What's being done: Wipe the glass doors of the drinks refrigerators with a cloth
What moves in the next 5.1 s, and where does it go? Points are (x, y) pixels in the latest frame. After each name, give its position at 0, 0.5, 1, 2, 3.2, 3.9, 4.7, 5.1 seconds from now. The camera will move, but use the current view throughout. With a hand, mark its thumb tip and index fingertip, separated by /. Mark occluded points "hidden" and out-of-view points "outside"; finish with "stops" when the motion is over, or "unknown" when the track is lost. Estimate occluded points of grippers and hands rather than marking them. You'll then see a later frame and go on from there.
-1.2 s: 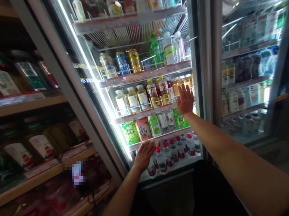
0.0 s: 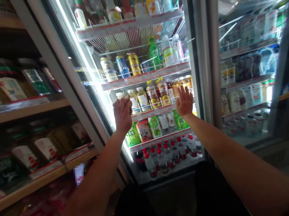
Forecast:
small brownish cloth: (125, 103) (120, 89) (131, 92) (151, 99) (162, 158) (147, 150) (112, 100) (108, 89)
left hand: (130, 110)/(130, 100) (125, 96)/(122, 84) unknown

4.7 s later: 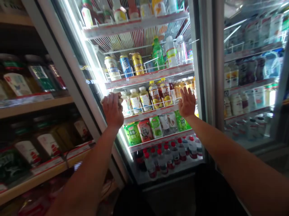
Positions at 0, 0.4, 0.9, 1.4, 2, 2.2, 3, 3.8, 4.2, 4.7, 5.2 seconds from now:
small brownish cloth: (115, 99) (111, 87) (110, 78) (121, 77) (145, 89) (153, 96) (170, 146) (161, 158) (154, 146) (147, 127) (142, 110)
left hand: (120, 105)/(117, 95) (115, 93)/(112, 81) (115, 84)/(110, 74) (126, 83)/(123, 71) (151, 96)/(153, 86) (158, 104)/(161, 94) (170, 156)/(178, 149) (160, 168)/(168, 161) (153, 155)/(161, 149) (146, 135)/(155, 131) (143, 115)/(149, 108)

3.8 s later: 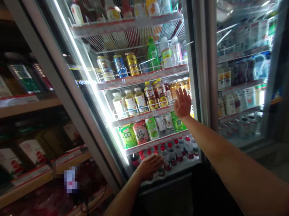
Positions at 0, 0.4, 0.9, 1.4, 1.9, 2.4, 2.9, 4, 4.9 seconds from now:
small brownish cloth: (157, 161) (150, 149) (142, 130) (137, 111) (135, 95) (133, 84) (128, 82) (112, 85) (115, 112)
left hand: (156, 171)/(164, 163) (150, 158)/(157, 152) (141, 137)/(150, 133) (138, 116)/(144, 110) (138, 101)/(144, 93) (137, 91)/(140, 80) (133, 87)/(134, 76) (120, 91)/(111, 78) (122, 113)/(110, 107)

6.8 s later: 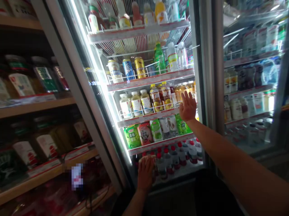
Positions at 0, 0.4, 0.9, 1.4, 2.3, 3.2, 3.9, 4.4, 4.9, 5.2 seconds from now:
small brownish cloth: (147, 160) (159, 165) (166, 156) (166, 127) (145, 86) (142, 100) (154, 128) (160, 142) (162, 154) (162, 158)
left hand: (150, 170)/(154, 159) (158, 174)/(167, 167) (166, 164)/(174, 158) (163, 132)/(172, 126) (142, 89)/(147, 79) (145, 107)/(145, 95) (158, 133)/(159, 125) (162, 148)/(165, 140) (163, 162)/(168, 154) (162, 167)/(167, 158)

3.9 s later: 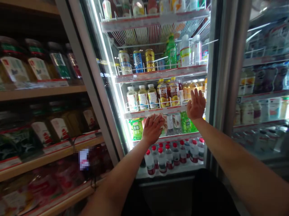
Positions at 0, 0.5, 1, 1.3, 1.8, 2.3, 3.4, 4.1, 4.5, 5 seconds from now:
small brownish cloth: (159, 123) (163, 137) (164, 149) (163, 152) (159, 156) (158, 155) (152, 139) (150, 119) (149, 116) (148, 122)
left hand: (162, 128)/(164, 121) (164, 143)/(168, 135) (164, 156)/(169, 149) (163, 161)/(168, 154) (158, 164)/(164, 156) (156, 162)/(162, 156) (149, 140)/(155, 134) (153, 113)/(154, 104) (140, 116)/(137, 105) (140, 119)/(137, 109)
right hand: (190, 101)/(191, 91) (190, 101)/(191, 91) (190, 101)/(191, 91) (190, 101)/(191, 91) (190, 101)/(191, 91) (190, 101)/(191, 91) (190, 101)/(192, 91) (153, 116)/(148, 104) (155, 118)/(146, 114) (155, 125)/(144, 124)

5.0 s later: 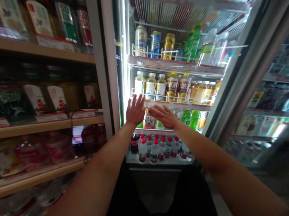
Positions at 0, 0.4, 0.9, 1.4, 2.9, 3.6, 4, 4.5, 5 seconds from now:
small brownish cloth: (153, 112) (156, 76) (202, 52) (212, 80) (183, 146) (179, 147) (176, 142) (179, 130) (179, 127)
right hand: (159, 117)/(148, 114) (160, 84)/(151, 78) (201, 59)/(200, 48) (210, 88)/(211, 77) (178, 150)/(184, 143) (176, 154)/(178, 146) (176, 150)/(176, 141) (179, 137)/(178, 129) (179, 133)/(178, 125)

